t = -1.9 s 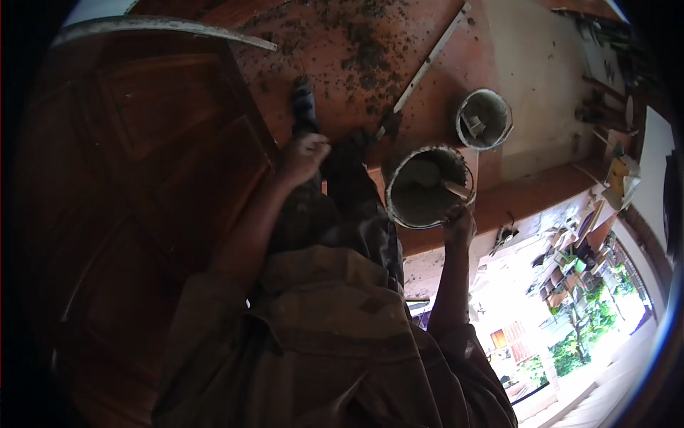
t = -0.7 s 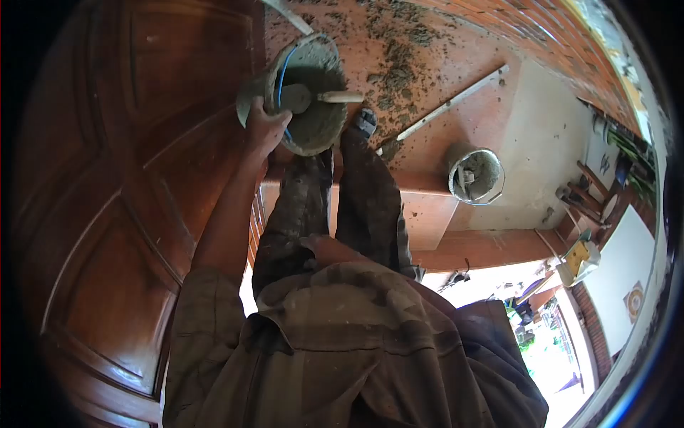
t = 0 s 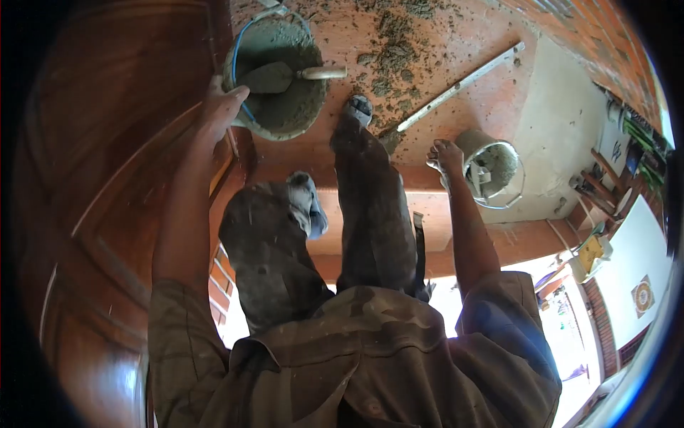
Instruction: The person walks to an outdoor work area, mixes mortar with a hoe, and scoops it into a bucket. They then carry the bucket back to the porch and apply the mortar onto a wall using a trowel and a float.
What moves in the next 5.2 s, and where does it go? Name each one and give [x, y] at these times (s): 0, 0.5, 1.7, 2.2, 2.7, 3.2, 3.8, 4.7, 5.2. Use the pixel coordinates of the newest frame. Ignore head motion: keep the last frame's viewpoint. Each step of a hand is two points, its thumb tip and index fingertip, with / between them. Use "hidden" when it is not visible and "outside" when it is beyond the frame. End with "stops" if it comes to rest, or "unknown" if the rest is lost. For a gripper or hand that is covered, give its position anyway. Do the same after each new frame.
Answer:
mortar bucket with blue wire handle: [276, 76] [294, 80] [288, 79] [286, 79] [284, 83] [293, 92] [284, 83] [278, 81] [276, 83]
trowel with wooden handle: [289, 76] [311, 82] [304, 83] [302, 82] [299, 87] [291, 89] [402, 143] [383, 136] [395, 162]
long mortar-stained straightedge strip: [454, 90] [445, 93] [482, 142] [490, 140] [452, 121] stops
left hand: [244, 88]/[237, 85] [260, 79]/[260, 73] [256, 66]/[256, 62] [254, 65]/[252, 61] [251, 77]/[252, 72] [263, 78]/[264, 75] [249, 70]/[244, 60] [240, 72]/[238, 66] [239, 76]/[239, 70]
right hand: [432, 143]/[433, 144] [419, 109]/[435, 115] [458, 116]/[468, 119] [473, 125]/[478, 129] [430, 120]/[442, 120] [321, 108]/[316, 94] [381, 155]/[387, 154] [378, 161]/[383, 155] [410, 170]/[413, 166]

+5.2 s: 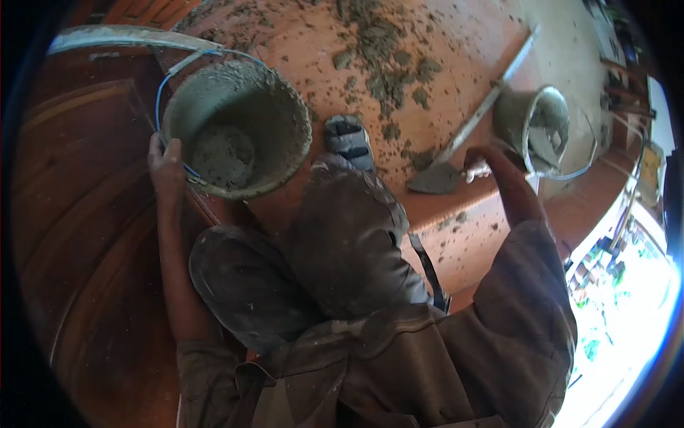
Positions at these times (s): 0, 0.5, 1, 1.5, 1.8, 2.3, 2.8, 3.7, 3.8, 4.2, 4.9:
mortar bucket with blue wire handle: [235, 131] [229, 128] [229, 128] [257, 108] [254, 103] [244, 99] [246, 88] [240, 86] stops
trowel with wooden handle: [449, 177] [389, 111] [373, 69] [390, 51] [331, 62] [351, 18] outside outside outside [296, 46] outside
left hand: [176, 140]/[175, 133] [171, 143]/[171, 138] [176, 139]/[175, 131] [218, 63]/[210, 68] [213, 57]/[207, 66] stops
right hand: [472, 179]/[473, 172] [413, 110]/[413, 109] [395, 92]/[399, 91] [382, 80]/[389, 78] [363, 89]/[366, 74] [370, 25]/[377, 24] [384, 22]/[387, 20] outside outside [334, 29]/[332, 28] outside

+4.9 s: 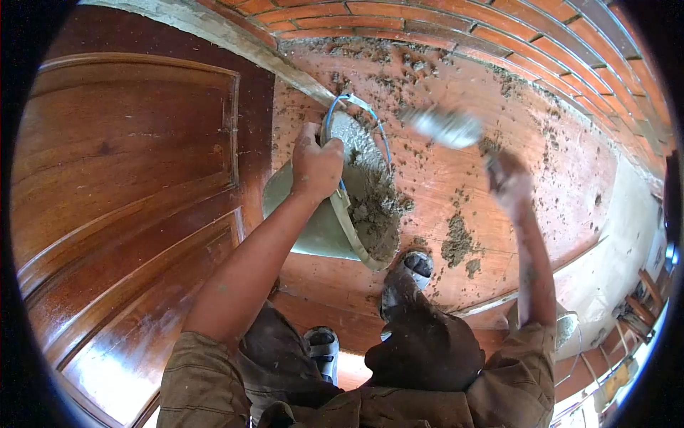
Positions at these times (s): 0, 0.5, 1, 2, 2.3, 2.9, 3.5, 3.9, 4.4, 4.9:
mortar bucket with blue wire handle: [340, 196] [341, 198] [346, 207] [345, 214] [345, 216] [298, 255] [306, 246] [320, 230] [302, 296] hidden
trowel with wooden handle: [465, 135] [438, 72] [523, 211] [443, 230] [443, 188] [410, 249] [481, 171] [398, 134] [342, 309] outside
left hand: [334, 142]/[326, 137] [337, 145]/[327, 142] [338, 144]/[327, 141] [333, 142]/[323, 136] [336, 146]/[326, 142] [240, 245]/[243, 230] [252, 237]/[256, 205] [267, 228]/[265, 204] [248, 336]/[251, 317] unknown
right hand: [496, 153]/[495, 153] [461, 84]/[463, 80] [501, 229]/[507, 225] [427, 255]/[430, 254] [424, 235]/[433, 224] [423, 257]/[426, 258] [464, 187]/[465, 192] [399, 167]/[401, 168] [431, 364]/[421, 339] outside

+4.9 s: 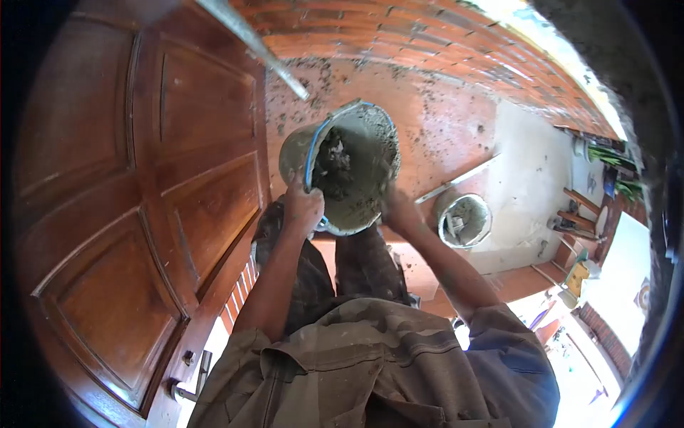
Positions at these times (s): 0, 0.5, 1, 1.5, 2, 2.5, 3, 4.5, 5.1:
mortar bucket with blue wire handle: [344, 167] [384, 172] [429, 208] [482, 283] [479, 303] [476, 279] [468, 277] [458, 391] [465, 420]
trowel with wooden handle: [374, 177] [382, 215] [451, 264] [477, 334] [451, 372] [370, 369] [303, 325] [300, 368] [331, 367]
left hand: [313, 192]/[305, 164] [331, 184]/[334, 154] [383, 196]/[384, 170] [477, 256]/[476, 242] [500, 272]/[497, 265] [511, 239]/[508, 236] [500, 240]/[499, 237] [460, 364]/[466, 362] [487, 415]/[489, 412]
right hand: [379, 206]/[386, 192] [383, 250]/[395, 228] [416, 308]/[426, 297] [432, 352]/[435, 350] [427, 365]/[425, 358] [380, 342]/[375, 337] [307, 301]/[305, 297] [294, 348]/[290, 344] [345, 363]/[343, 361]

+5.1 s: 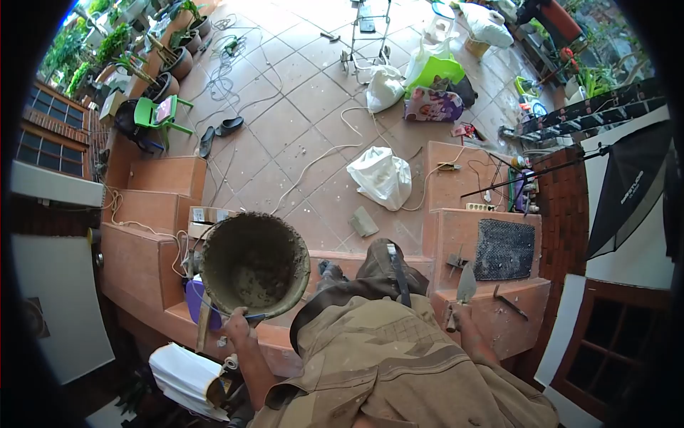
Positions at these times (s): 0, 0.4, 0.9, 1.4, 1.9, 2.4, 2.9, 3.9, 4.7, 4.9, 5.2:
mortar bucket with blue wire handle: [254, 265] [235, 177] [245, 91] [274, 30] outside outside outside [492, 18] [534, 41] [532, 45] [538, 49]
trowel with wooden handle: [464, 291] [425, 229] [367, 93] [349, 94] [344, 6] outside outside [488, 20] [534, 46] [533, 52] [539, 56]
left hand: [240, 308]/[239, 308] [214, 207]/[216, 208] [228, 103]/[227, 102] [257, 34]/[257, 37] [303, 1]/[302, 3] outside outside [483, 9]/[485, 11] [527, 30]/[525, 31] [523, 32]/[522, 33] [532, 37]/[531, 37]
right hand: [451, 304]/[452, 305] [413, 244]/[415, 246] [362, 106]/[367, 110] [337, 98]/[345, 105] [334, 11]/[338, 13] outside outside [459, 45]/[457, 46] [562, 74]/[562, 76] [584, 107]/[583, 111] [590, 124]/[588, 129]

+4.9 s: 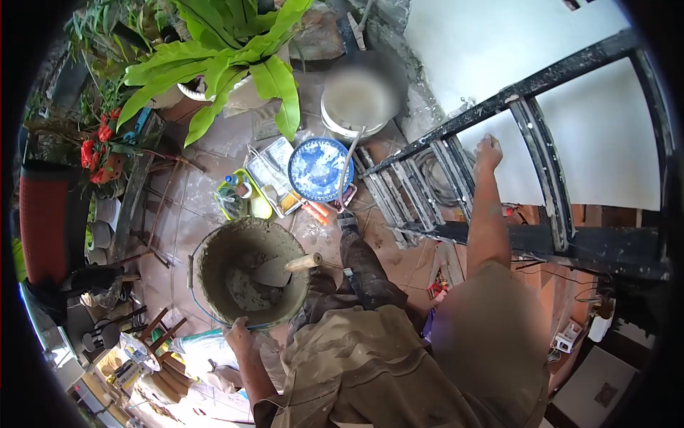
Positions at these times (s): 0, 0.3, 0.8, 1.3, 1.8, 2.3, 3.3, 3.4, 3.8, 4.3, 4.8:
mortar bucket with blue wire handle: [251, 274] [267, 259] [291, 227] [284, 227] [279, 243] [289, 217] [298, 188] [289, 191] [279, 195] [288, 188] [306, 184]
trowel with wooden handle: [284, 269] [299, 253] [323, 225] [314, 225] [303, 241] [303, 222] hidden hidden hidden hidden [328, 189]
grey water hose: [348, 160] [348, 160] [348, 160] [348, 160] [353, 162] [315, 218] [317, 204] [310, 199] [304, 189] [295, 175] [308, 194]
left hand: [247, 324]/[245, 320] [259, 306]/[257, 304] [276, 272]/[273, 272] [272, 268]/[273, 268] [274, 276]/[272, 274] [281, 246]/[273, 238] [287, 212]/[281, 210] [288, 218]/[280, 211] [271, 197]/[262, 193] [269, 191]/[260, 187] [272, 205]/[272, 196]
right hand: [485, 135]/[482, 136] [463, 99]/[470, 108] [477, 114]/[481, 107] [359, 170]/[364, 169] [349, 162]/[351, 159] [324, 220]/[326, 213] [325, 209]/[325, 200] [321, 208]/[320, 197] [304, 187]/[302, 178] [302, 184]/[303, 173] [312, 202]/[313, 191]

